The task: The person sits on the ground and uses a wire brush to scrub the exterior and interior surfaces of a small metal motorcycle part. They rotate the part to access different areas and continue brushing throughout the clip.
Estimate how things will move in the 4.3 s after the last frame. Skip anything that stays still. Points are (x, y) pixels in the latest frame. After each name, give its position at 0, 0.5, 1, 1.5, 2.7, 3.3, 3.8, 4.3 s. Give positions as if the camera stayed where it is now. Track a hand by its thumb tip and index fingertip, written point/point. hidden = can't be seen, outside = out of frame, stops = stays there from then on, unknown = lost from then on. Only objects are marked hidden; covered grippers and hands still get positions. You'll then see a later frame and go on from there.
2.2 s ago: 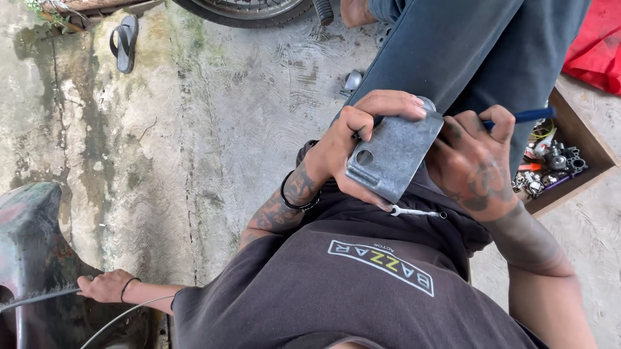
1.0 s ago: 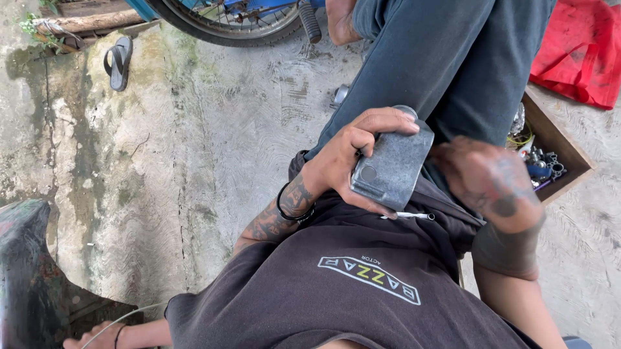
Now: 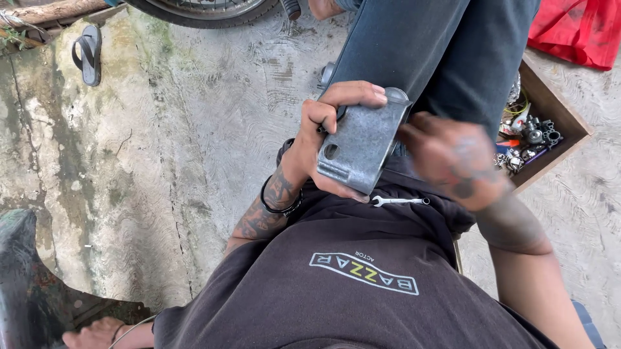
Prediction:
gray cast metal housing: (364, 142) (367, 145) (375, 146) (365, 143) (357, 135) (373, 147) (341, 102) (327, 76)
blue-handled wire brush: (499, 149) (479, 139) (480, 147) (477, 155) (447, 136) (488, 151) (508, 135) (489, 125)
left hand: (363, 201)/(333, 130) (366, 206)/(337, 135) (375, 207)/(347, 138) (365, 203)/(335, 131) (350, 190)/(323, 120) (372, 206)/(345, 137) (288, 103)/(281, 80) (249, 58)/(284, 41)
right hand: (412, 145)/(396, 134) (405, 139)/(404, 149) (412, 136)/(405, 136) (406, 136)/(400, 140) (439, 132)/(432, 129) (408, 150)/(406, 151) (488, 129)/(488, 122) (491, 125)/(492, 108)

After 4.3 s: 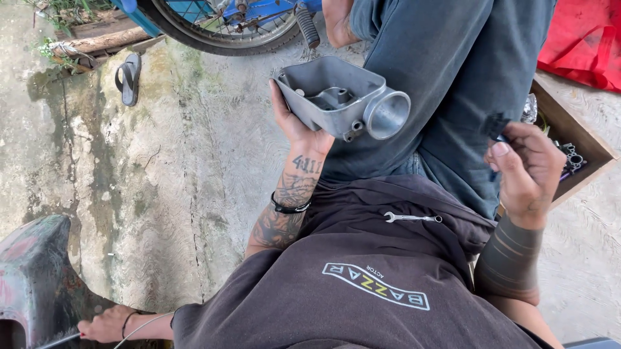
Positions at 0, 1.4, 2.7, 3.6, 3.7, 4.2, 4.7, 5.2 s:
gray cast metal housing: (342, 98) (434, 131) (406, 138) (401, 149) (398, 158) (402, 156) (407, 135) (411, 138)
blue-handled wire brush: (498, 145) (529, 139) (463, 93) (459, 132) (443, 138) (450, 136) (516, 102) (550, 128)
small dark metal fitting: hidden hidden hidden hidden hidden hidden (475, 88) (501, 103)
left hand: (272, 82)/(304, 67) (322, 126)/(331, 131) (387, 83)/(394, 77) (418, 126)/(419, 82) (422, 125)/(433, 81) (422, 116)/(443, 78) (411, 128)/(389, 87) (413, 157)/(407, 102)
right hand: (499, 145)/(500, 130) (461, 161)/(487, 96) (432, 103)/(438, 74) (425, 121)/(432, 99) (407, 132)/(422, 107) (412, 122)/(419, 107) (487, 88)/(482, 85) (518, 100)/(508, 98)

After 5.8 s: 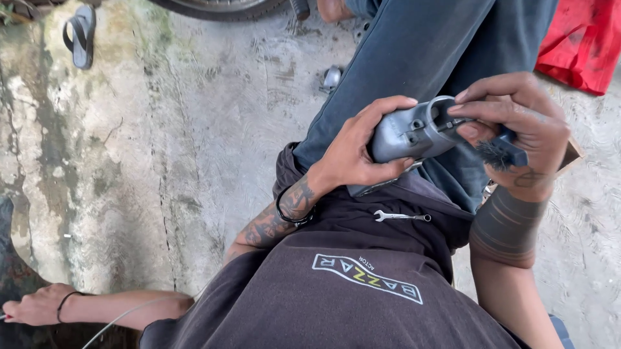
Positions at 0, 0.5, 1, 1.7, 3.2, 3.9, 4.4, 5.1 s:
gray cast metal housing: (409, 139) (404, 141) (408, 142) (405, 126) (429, 134) (428, 123) (424, 116) (421, 121)
blue-handled wire brush: (503, 147) (475, 147) (480, 153) (544, 108) (478, 118) (503, 116) (474, 125) (491, 119)
small dark metal fitting: (454, 123) (427, 136) (430, 141) (505, 95) (422, 110) (425, 129) (425, 133) (421, 132)
left hand: (411, 160)/(412, 103) (415, 164)/(418, 108) (416, 165)/(423, 111) (415, 119)/(405, 71) (421, 124)/(432, 114) (429, 140)/(422, 132) (422, 144)/(436, 137) (424, 145)/(408, 139)
right hand: (458, 114)/(454, 109) (442, 128)/(432, 125) (450, 133)/(435, 129) (518, 92)/(496, 89) (489, 132)/(485, 111) (494, 114)/(497, 105) (475, 127)/(483, 119) (496, 118)/(497, 110)

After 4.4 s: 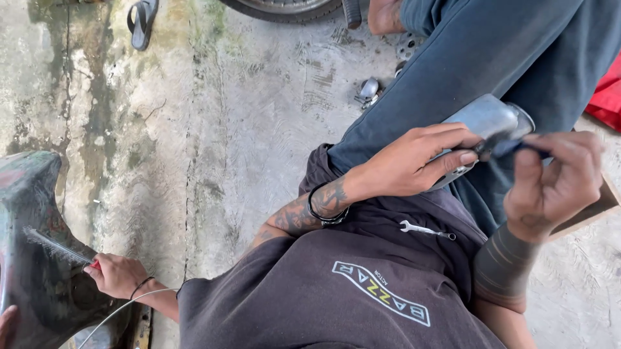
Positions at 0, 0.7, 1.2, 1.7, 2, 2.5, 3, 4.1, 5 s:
gray cast metal housing: (477, 131) (473, 135) (479, 135) (489, 140) (491, 138) (489, 137) (484, 139) (488, 136) (491, 136)
blue-handled wire brush: (526, 147) (545, 144) (527, 149) (543, 155) (539, 155) (545, 138) (537, 135) (539, 158) (537, 135)
left hand: (472, 158)/(486, 154) (474, 159)/(456, 152) (478, 162)/(458, 155) (476, 160)/(470, 154) (472, 156)/(479, 145) (472, 149)/(480, 147) (475, 162)/(471, 150) (479, 151)/(464, 142) (477, 166)/(474, 154)
right hand: (528, 149)/(535, 143) (551, 143)/(551, 136) (519, 148)/(526, 141) (551, 161)/(546, 150) (543, 159)/(540, 149) (550, 139)/(550, 131) (539, 136)/(539, 129) (540, 158)/(538, 149) (543, 134)/(543, 132)

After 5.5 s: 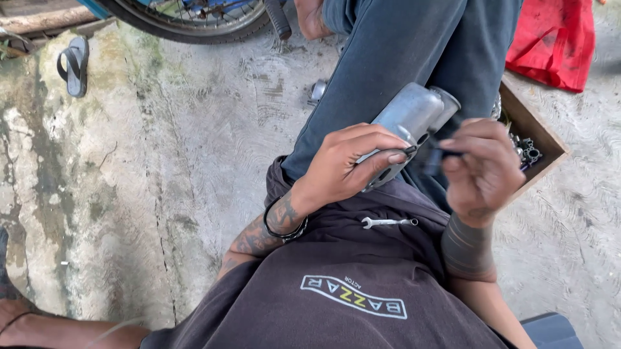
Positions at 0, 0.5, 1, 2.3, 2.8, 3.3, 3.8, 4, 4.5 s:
gray cast metal housing: (408, 126) (414, 120) (418, 125) (411, 153) stops
blue-handled wire brush: (444, 154) (455, 153) (534, 156) (511, 203) (497, 182) (489, 182) stops
small dark metal fitting: (409, 150) (426, 149) (512, 135) (464, 171) (433, 159) (427, 161) (426, 163) stops
left hand: (401, 158)/(409, 149) (416, 144)/(426, 166) (447, 135)/(429, 73) (408, 186)/(404, 146) (416, 184)/(415, 143) (416, 182)/(412, 141) (417, 185)/(415, 144) stops
right hand: (451, 160)/(449, 146) (428, 160)/(424, 142) (514, 140)/(514, 137) (463, 171)/(472, 165) (437, 160)/(449, 151) (430, 162)/(434, 157) (430, 164)/(433, 158) (429, 165)/(431, 161) (437, 170)/(433, 164)

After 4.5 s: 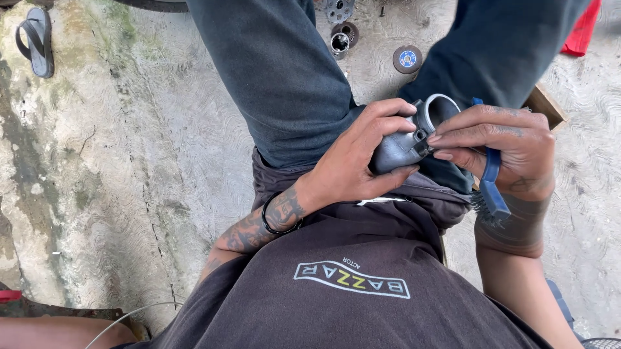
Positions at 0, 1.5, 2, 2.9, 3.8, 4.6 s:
gray cast metal housing: (409, 139) (413, 142) (412, 141) (416, 143) (410, 128) (399, 122)
blue-handled wire brush: (493, 165) (485, 161) (496, 156) (491, 160) (469, 178) (447, 164)
small dark metal fitting: (424, 147) (430, 149) (434, 148) (432, 149) (427, 136) (417, 129)
left hand: (415, 170)/(414, 126) (422, 173)/(422, 130) (421, 172)/(420, 131) (423, 173)/(421, 131) (411, 158)/(424, 122) (403, 153)/(415, 121)
right hand: (437, 152)/(433, 145) (433, 154)/(438, 143) (449, 156)/(444, 134) (437, 150)/(436, 142) (435, 143)/(440, 131) (411, 129)/(419, 129)

